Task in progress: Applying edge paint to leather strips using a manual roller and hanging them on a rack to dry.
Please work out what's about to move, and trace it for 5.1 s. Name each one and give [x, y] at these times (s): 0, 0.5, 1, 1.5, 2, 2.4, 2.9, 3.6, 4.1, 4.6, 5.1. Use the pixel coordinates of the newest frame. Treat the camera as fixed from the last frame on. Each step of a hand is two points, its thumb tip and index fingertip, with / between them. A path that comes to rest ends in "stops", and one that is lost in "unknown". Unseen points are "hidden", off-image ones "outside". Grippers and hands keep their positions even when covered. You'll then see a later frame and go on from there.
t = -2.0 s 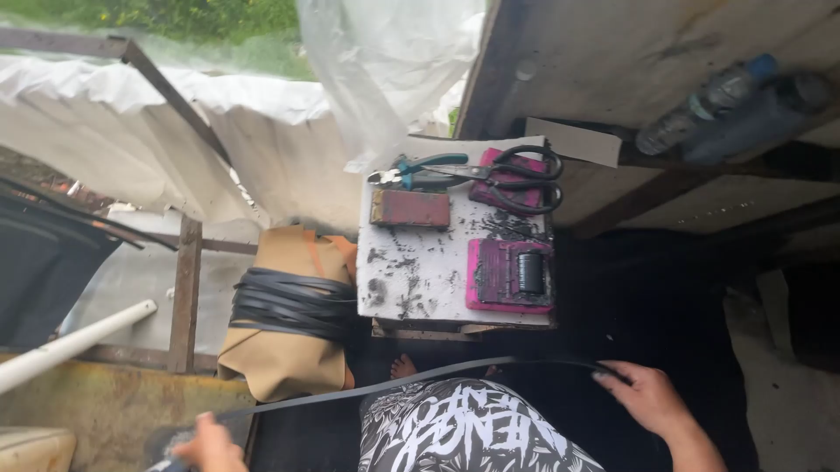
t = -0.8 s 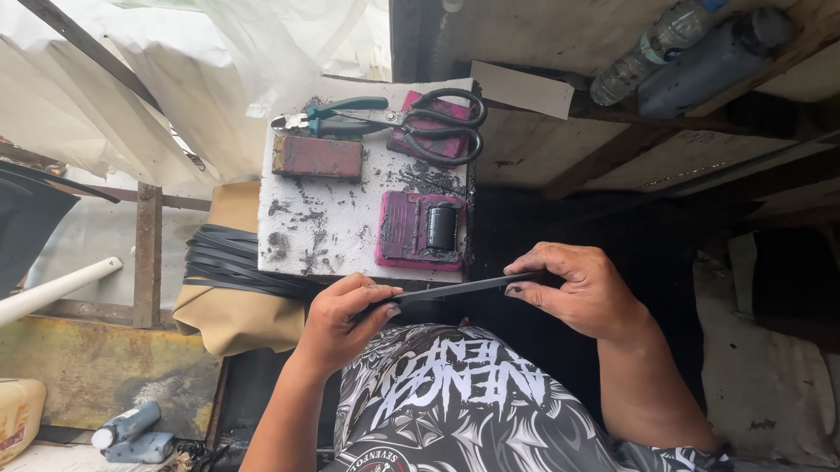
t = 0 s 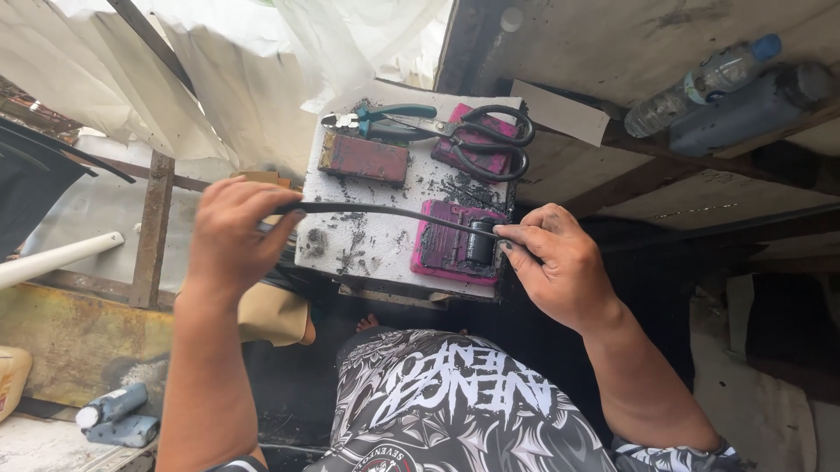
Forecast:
long black leather strip: [361, 207] [393, 214] [378, 219] [395, 227] [450, 239] [498, 246] [519, 252] [432, 236] [384, 223] [405, 230] [476, 244]
left hand: [298, 212]/[298, 196] [360, 216]/[365, 206] [336, 211]/[342, 207] [355, 221]/[361, 219] [415, 230]/[419, 230] [457, 237]/[463, 237] [480, 244]/[481, 240] [397, 233]/[402, 217] [341, 215]/[342, 209] [359, 220]/[363, 216] [424, 232]/[426, 230]
right hand: [507, 240]/[496, 236] [502, 239]/[490, 235] [477, 238]/[468, 239] [496, 242]/[487, 245] [555, 256]/[545, 257] [597, 265]/[585, 264] [614, 261]/[603, 258] [504, 238]/[495, 242] [473, 235]/[462, 237] [495, 243]/[484, 244] [562, 260]/[548, 260]

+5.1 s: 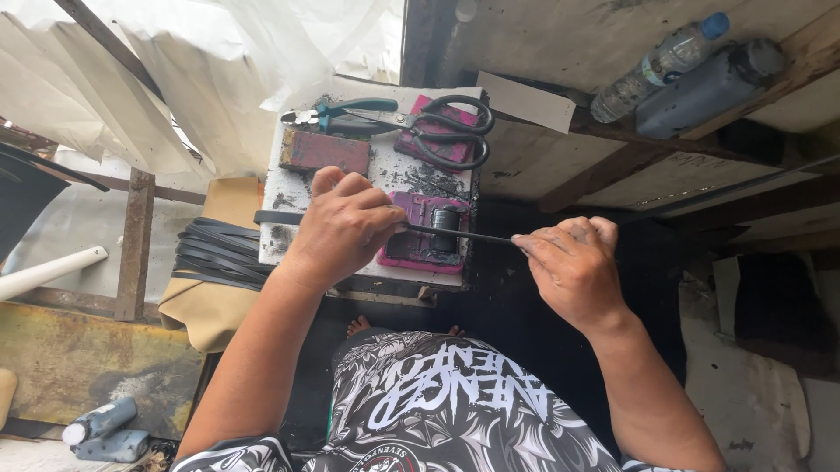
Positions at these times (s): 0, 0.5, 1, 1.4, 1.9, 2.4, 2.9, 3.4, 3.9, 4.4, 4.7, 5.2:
long black leather strip: [446, 232] [491, 239] [491, 256] [487, 277] [484, 289] [482, 283] [481, 280] [463, 260] [373, 225] [373, 221] [404, 227] [475, 237]
left hand: [396, 223]/[396, 221] [447, 231]/[446, 227] [465, 234]/[457, 239] [470, 261]/[459, 266] [469, 271]/[457, 275] [467, 265]/[458, 268] [465, 262]/[456, 265] [450, 239]/[453, 242] [303, 218]/[307, 202] [311, 213]/[313, 207] [335, 219]/[342, 214] [400, 223]/[404, 223]
right hand: [532, 243]/[518, 244] [573, 251]/[561, 251] [563, 259]/[548, 255] [560, 232]/[547, 188] [504, 212]/[500, 166] [543, 205]/[522, 160] [505, 215]/[487, 196] [488, 261]/[474, 251] [466, 234]/[453, 230] [463, 233]/[442, 231] [490, 239]/[472, 237] [557, 252]/[537, 252]

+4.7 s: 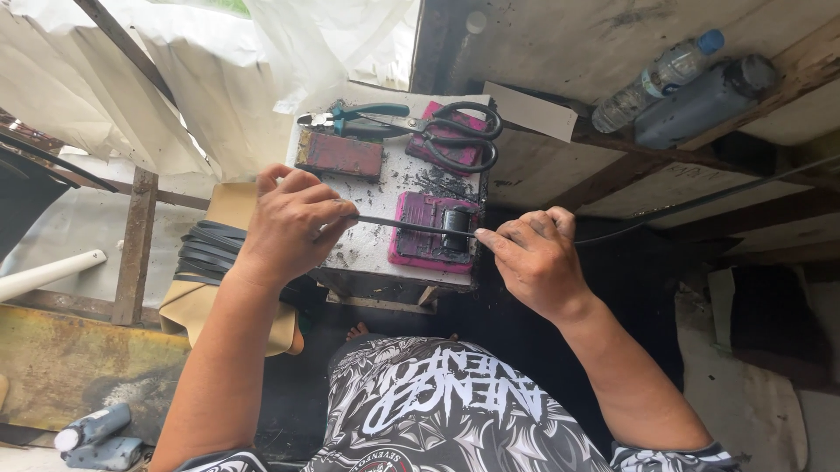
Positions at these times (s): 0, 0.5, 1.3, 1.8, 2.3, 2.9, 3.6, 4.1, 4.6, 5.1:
long black leather strip: [415, 227] [483, 238] [492, 238] [501, 228] [480, 228] [418, 230] [500, 244] [521, 248] [523, 246] [441, 231]
left hand: [348, 218]/[355, 213] [410, 224]/[415, 223] [421, 215]/[418, 214] [442, 202]/[442, 205] [446, 209]/[451, 209] [350, 218]/[355, 213] [424, 231]/[426, 228] [455, 228]/[453, 226] [479, 227]/[478, 222] [359, 221]/[362, 212]
right hand: [498, 240]/[481, 237] [562, 253]/[543, 253] [574, 252]/[559, 249] [586, 246]/[563, 239] [521, 231]/[503, 222] [496, 241]/[478, 238] [569, 256]/[551, 255] [584, 259]/[574, 256] [566, 249]/[544, 243] [506, 241]/[491, 235]

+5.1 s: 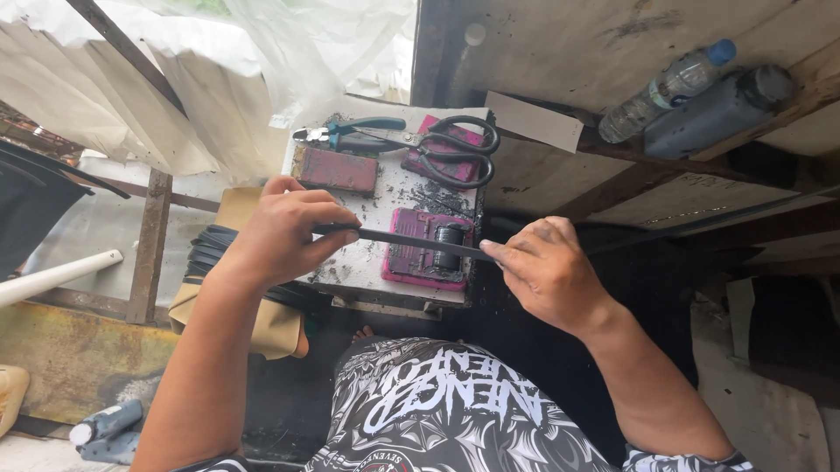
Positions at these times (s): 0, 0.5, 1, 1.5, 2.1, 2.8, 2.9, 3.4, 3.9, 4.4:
long black leather strip: [436, 245] [449, 248] [521, 262] [536, 269] [488, 261] [440, 250] [451, 252] [529, 267] [535, 269] [516, 265]
left hand: [353, 234]/[356, 225] [367, 234]/[371, 235] [435, 249]/[436, 249] [456, 243]/[455, 240] [444, 247]/[451, 238] [354, 234]/[357, 233] [366, 238]/[370, 236] [434, 251]/[438, 251] [452, 243]/[454, 241] [468, 244]/[470, 238]
right hand: [502, 257]/[486, 250] [512, 257]/[493, 255] [578, 273]/[560, 271] [583, 271]/[567, 269] [521, 262]/[503, 256] [497, 257]/[484, 256] [510, 260]/[497, 257] [578, 277]/[565, 276] [575, 277]/[564, 271] [545, 262]/[523, 255]

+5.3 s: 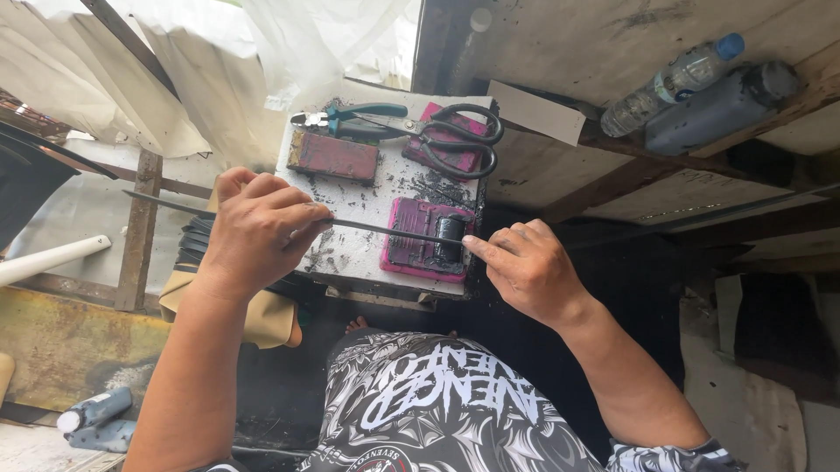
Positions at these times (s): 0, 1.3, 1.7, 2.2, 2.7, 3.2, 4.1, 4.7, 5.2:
long black leather strip: [427, 237] [543, 260] [545, 254] [490, 242] [444, 238] [443, 233] [503, 253] [460, 236] [419, 228]
left hand: [324, 216]/[328, 215] [440, 227]/[442, 227] [452, 222]/[457, 217] [419, 220]/[423, 209] [319, 216]/[320, 208] [304, 215]/[310, 208] [373, 224]/[378, 225] [325, 201]/[328, 205] [279, 200]/[286, 205]
right hand: [487, 249]/[464, 243] [590, 273]/[575, 264] [593, 251]/[566, 251] [532, 245]/[511, 239] [502, 245]/[488, 243] [501, 242]/[488, 241] [562, 266]/[545, 264] [524, 253]/[505, 249] [480, 239]/[457, 235]

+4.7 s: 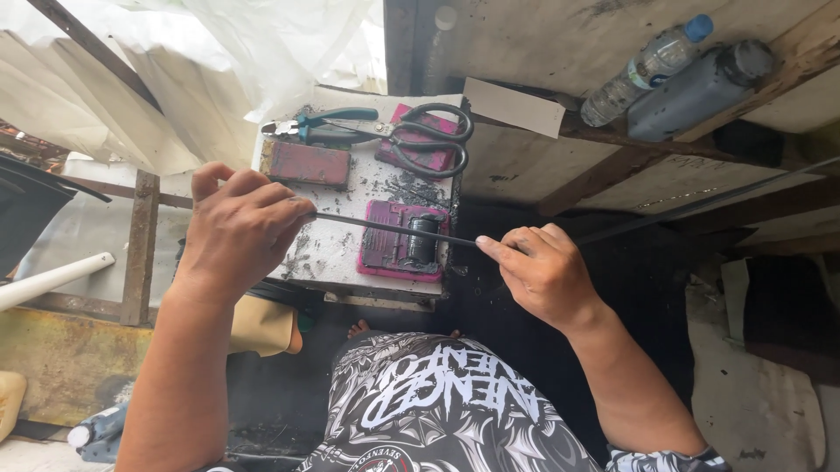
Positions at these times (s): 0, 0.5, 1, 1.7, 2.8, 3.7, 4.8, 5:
long black leather strip: [436, 236] [394, 230] [447, 243] [529, 259] [556, 266] [606, 272] [658, 234] [658, 238]
left hand: [300, 209]/[302, 213] [255, 210]/[261, 215] [315, 224]/[316, 230] [403, 234]/[402, 241] [394, 235]/[389, 236] [436, 239]/[431, 240] [477, 244]/[466, 248] [475, 245]/[464, 249]
right hand: [501, 250]/[481, 246] [457, 238]/[433, 236] [506, 252]/[485, 249] [591, 273]/[572, 270] [618, 282]/[607, 271] [662, 289]/[657, 279] [682, 285]/[687, 268] [679, 283]/[680, 271]

